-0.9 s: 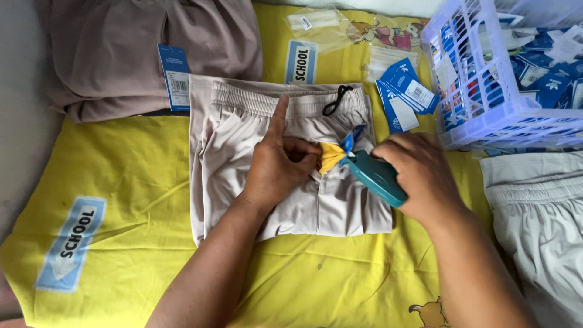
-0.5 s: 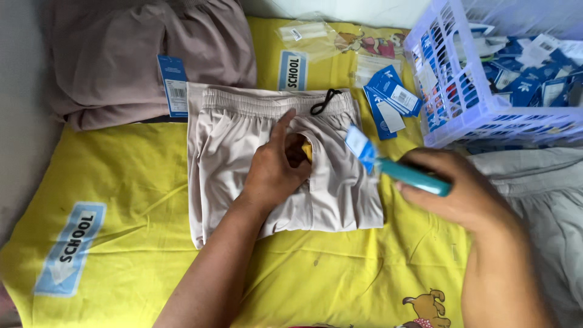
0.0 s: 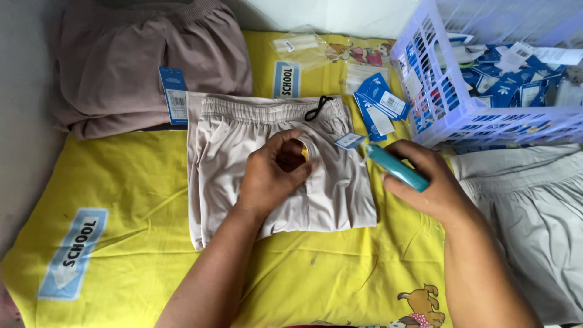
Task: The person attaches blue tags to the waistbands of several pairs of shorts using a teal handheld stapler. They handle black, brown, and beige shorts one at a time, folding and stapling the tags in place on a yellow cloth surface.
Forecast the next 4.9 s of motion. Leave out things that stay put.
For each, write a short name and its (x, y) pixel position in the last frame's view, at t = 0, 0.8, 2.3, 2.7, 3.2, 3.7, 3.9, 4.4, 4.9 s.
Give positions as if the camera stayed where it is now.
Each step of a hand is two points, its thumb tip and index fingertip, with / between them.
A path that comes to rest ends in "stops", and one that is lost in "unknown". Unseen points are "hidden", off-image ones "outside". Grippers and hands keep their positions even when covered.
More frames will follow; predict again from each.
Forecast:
teal tagging gun: (396, 168) (357, 162) (339, 138) (325, 147) (342, 165) (335, 170) (334, 171) (329, 171) (325, 167)
blue hang tag: (350, 141) (313, 142) (326, 163) (313, 161) (304, 152) (307, 151) (307, 151) (306, 149) (302, 143)
left hand: (309, 165)/(299, 133) (302, 153)/(289, 129) (299, 156)/(265, 112) (297, 158)/(267, 113) (295, 158)/(258, 110) (296, 156)/(259, 112) (296, 156)/(259, 112) (297, 154)/(257, 109) (291, 152)/(243, 106)
right hand: (385, 181)/(383, 161) (343, 170)/(340, 163) (324, 153)/(323, 149) (324, 158)/(319, 147) (335, 170)/(326, 157) (343, 168)/(326, 156) (344, 168)/(326, 156) (342, 168)/(326, 155) (329, 165)/(321, 151)

